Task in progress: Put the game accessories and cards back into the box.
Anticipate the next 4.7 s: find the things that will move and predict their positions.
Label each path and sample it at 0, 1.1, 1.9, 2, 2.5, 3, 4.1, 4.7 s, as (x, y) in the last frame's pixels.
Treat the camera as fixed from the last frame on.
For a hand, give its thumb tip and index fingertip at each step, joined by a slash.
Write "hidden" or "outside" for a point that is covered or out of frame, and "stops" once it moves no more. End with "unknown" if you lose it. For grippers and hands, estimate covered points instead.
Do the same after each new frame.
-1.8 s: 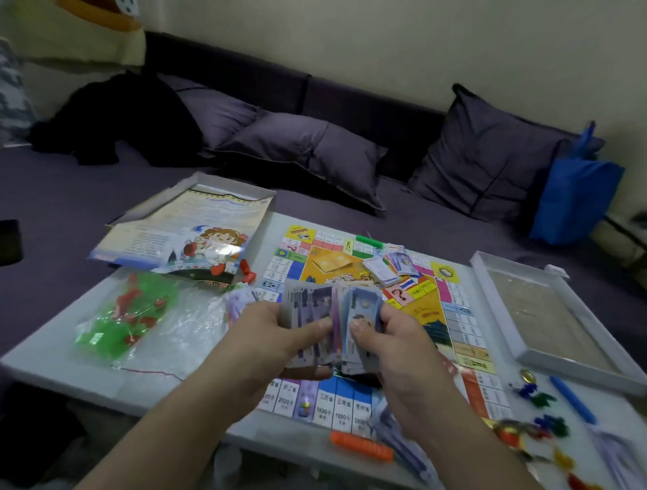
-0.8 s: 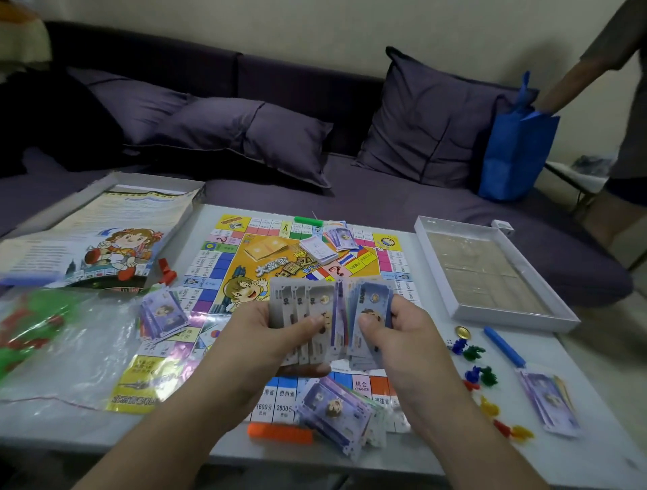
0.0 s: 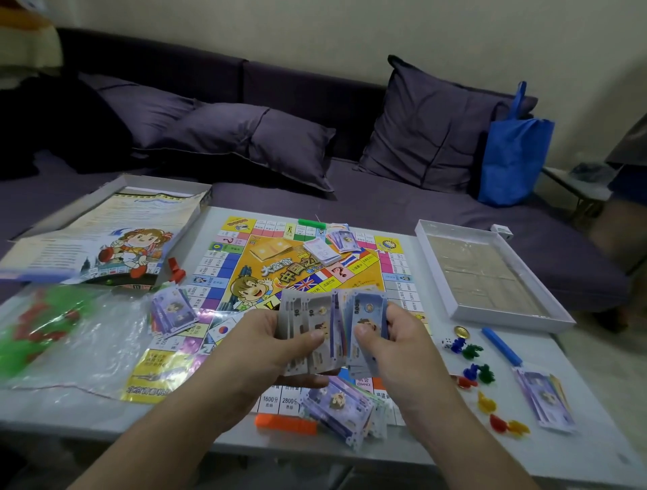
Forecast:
stack of blue play money: (366, 325) (358, 354) (404, 332) (413, 333) (454, 347) (595, 370) (431, 340) (349, 309)
stack of grey play money: (307, 329) (274, 331) (347, 330) (354, 330) (397, 340) (420, 343) (380, 338) (294, 312)
left hand: (317, 337)/(322, 338) (290, 335)/(293, 339) (349, 331)/(360, 333) (357, 334)/(366, 333) (415, 344)/(413, 344) (441, 344)/(444, 350) (390, 344)/(397, 351) (303, 310)/(308, 314)
right hand: (359, 319)/(350, 316) (360, 361)/(352, 358) (397, 326)/(386, 314) (406, 326)/(396, 313) (446, 336)/(441, 322) (594, 385)/(578, 381) (423, 334)/(410, 324) (340, 306)/(329, 303)

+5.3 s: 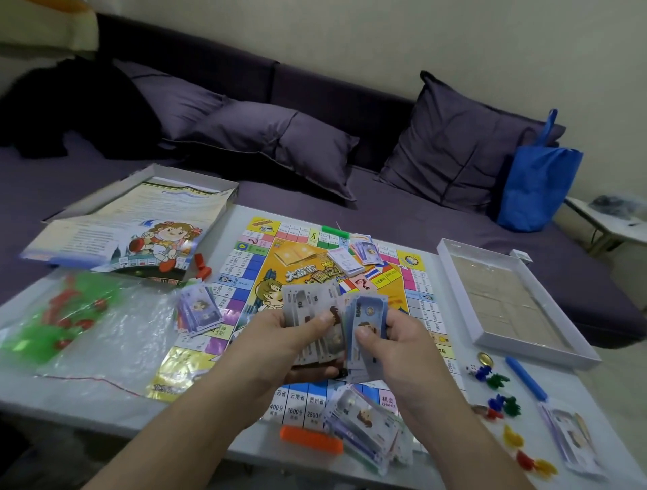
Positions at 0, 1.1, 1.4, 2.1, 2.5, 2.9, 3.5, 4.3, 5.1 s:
stack of blue play money: (368, 328) (394, 256) (365, 287) (341, 324) (309, 320) (273, 324) (213, 294) (260, 312) (264, 332)
stack of grey play money: (313, 321) (303, 272) (315, 287) (287, 331) (255, 331) (225, 324) (140, 285) hidden hidden
left hand: (330, 319)/(331, 326) (311, 267)/(322, 277) (325, 288)/(329, 291) (295, 328)/(308, 338) (272, 329)/(274, 336) (244, 327)/(247, 327) (151, 302)/(161, 320) (248, 285)/(264, 311) (280, 354)/(285, 353)
right hand: (362, 330)/(347, 325) (398, 262)/(399, 261) (357, 286)/(346, 284) (333, 320)/(322, 315) (305, 314)/(294, 305) (272, 320)/(257, 311) (228, 306)/(216, 312) (260, 311)/(249, 299) (241, 385)/(260, 272)

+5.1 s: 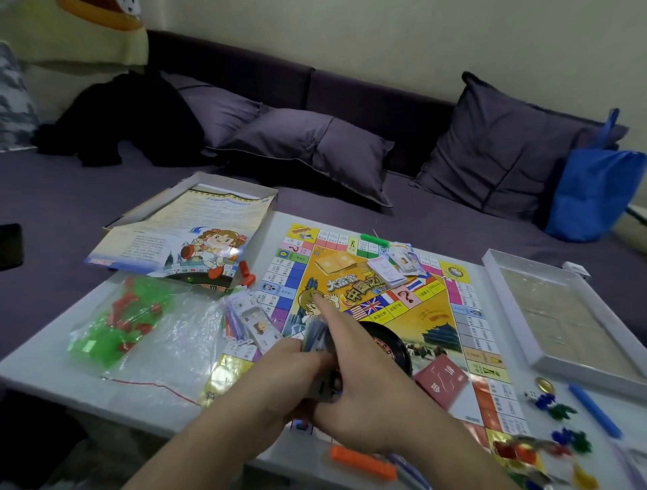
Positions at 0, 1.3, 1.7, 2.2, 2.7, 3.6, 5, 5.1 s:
stack of blue play money: (320, 349) (308, 322) (319, 297) (327, 297) stops
pile of purple play money: (252, 320) (252, 320) (245, 312) (240, 308) (235, 304) (240, 305) (284, 333) (284, 333)
left hand: (333, 370)/(336, 369) (305, 317)/(315, 342) (263, 334)/(261, 346) (241, 322)/(236, 317) (233, 319)/(224, 303) (233, 314)/(235, 297) (569, 471)/(591, 474) (578, 484)/(600, 487)
right hand: (298, 403)/(315, 286) (286, 342)/(309, 317) (305, 305)/(325, 286) (240, 362)/(239, 325) (235, 349)/(236, 316) (247, 329)/(247, 302) outside/(610, 455) (590, 484)/(601, 460)

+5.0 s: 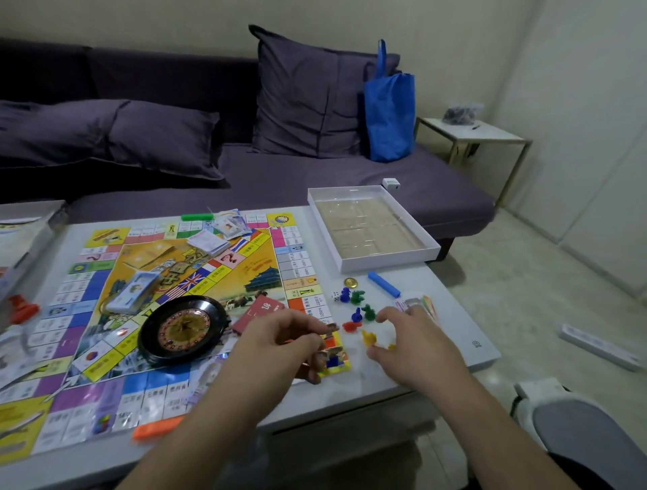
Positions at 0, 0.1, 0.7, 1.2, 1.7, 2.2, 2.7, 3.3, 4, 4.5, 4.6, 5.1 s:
handful of colored pawns: (361, 315) (361, 315) (372, 322) (300, 343) (285, 343) (284, 343) (279, 334) (280, 340) (273, 343) (278, 340) (277, 336) (260, 338)
left hand: (313, 342)/(324, 336) (321, 347)/(332, 341) (321, 354)/(333, 347) (299, 316)/(320, 314) (289, 312)/(308, 317) (283, 312)/(308, 318) (284, 316)/(291, 319) (277, 311)/(299, 317) (277, 314)/(288, 323) (274, 310)/(296, 318) (277, 309)/(297, 312) (261, 308)/(274, 318)
right hand: (368, 343)/(374, 313) (365, 340)/(372, 319) (371, 324)/(375, 316) (290, 342)/(280, 321) (356, 313)/(351, 297) (354, 284)/(349, 274) (352, 286)/(339, 283) (335, 289)/(330, 285) (349, 297)/(342, 285) (303, 289)/(292, 284) (279, 324)/(264, 313) (343, 288)/(337, 277)

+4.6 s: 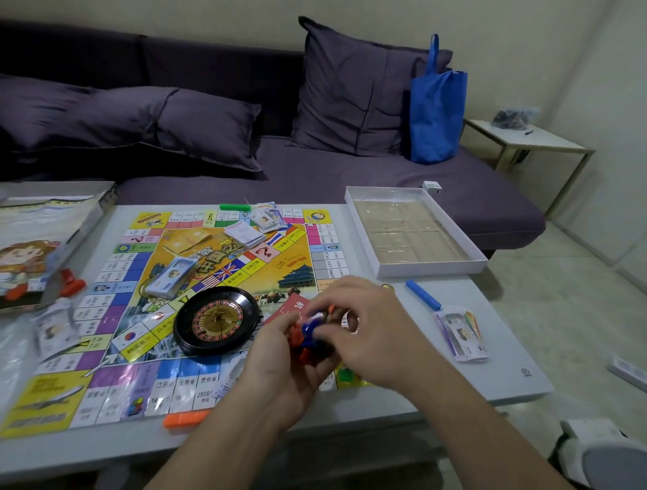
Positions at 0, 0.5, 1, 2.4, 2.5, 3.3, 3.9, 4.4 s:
handful of colored pawns: (310, 338) (295, 339) (297, 336) (288, 334) (291, 334) (407, 228) (443, 234) (438, 243)
small white die: (372, 302) (372, 302) (335, 282) (277, 343) (280, 343) hidden hidden hidden
gold coin: (387, 289) hidden hidden (368, 292) (341, 284) hidden hidden hidden
left hand: (315, 312)/(335, 316) (298, 308)/(312, 321) (295, 307)/(314, 318) (287, 308)/(305, 323) (291, 308)/(308, 322) (409, 212)/(422, 213) (443, 201)/(459, 211) (430, 201)/(438, 204)
right hand: (318, 328)/(303, 315) (381, 295)/(375, 282) (332, 284)/(329, 275) (368, 290)/(370, 287) (339, 278)/(345, 274) (413, 211)/(400, 209) (466, 209)/(442, 210) (476, 215)/(456, 217)

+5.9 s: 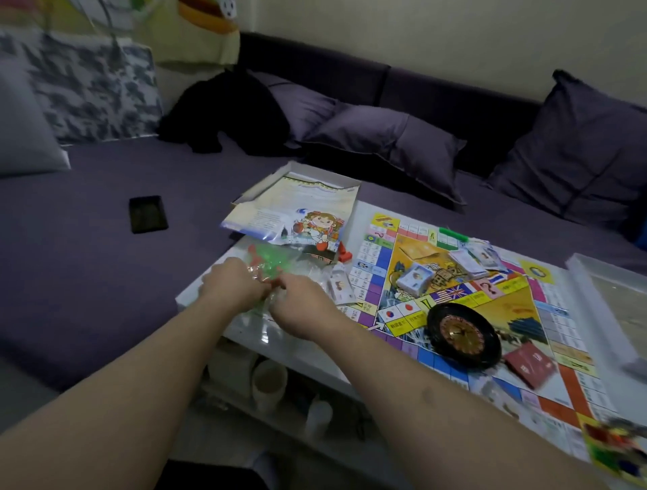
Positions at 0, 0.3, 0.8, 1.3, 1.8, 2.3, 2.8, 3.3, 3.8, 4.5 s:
bag of green and red houses: (265, 263) (248, 257) (338, 234) (521, 288) outside (644, 327) outside outside hidden hidden
illustrated instruction sheet: (296, 211) (296, 211) (296, 211) (296, 211) (296, 211) (296, 211) (296, 211) (296, 211) (294, 214) (363, 168)
empty clear zip bag: (268, 318) (268, 318) (268, 318) (268, 318) (268, 318) (268, 318) (268, 318) (268, 318) (310, 279) (328, 288)
left hand: (279, 287)/(245, 287) (247, 265)/(243, 264) (353, 263)/(334, 236) (557, 299)/(551, 289) outside (646, 324)/(646, 310) (531, 287)/(541, 285) (335, 249)/(342, 235) (295, 239)/(293, 222) (283, 194)/(292, 195)
right hand: (278, 302)/(271, 286) (277, 305)/(278, 276) (338, 234)/(340, 231) (567, 306)/(585, 288) outside outside (570, 315)/(560, 297) (366, 259)/(360, 244) (332, 225)/(337, 225) (402, 130)/(407, 91)

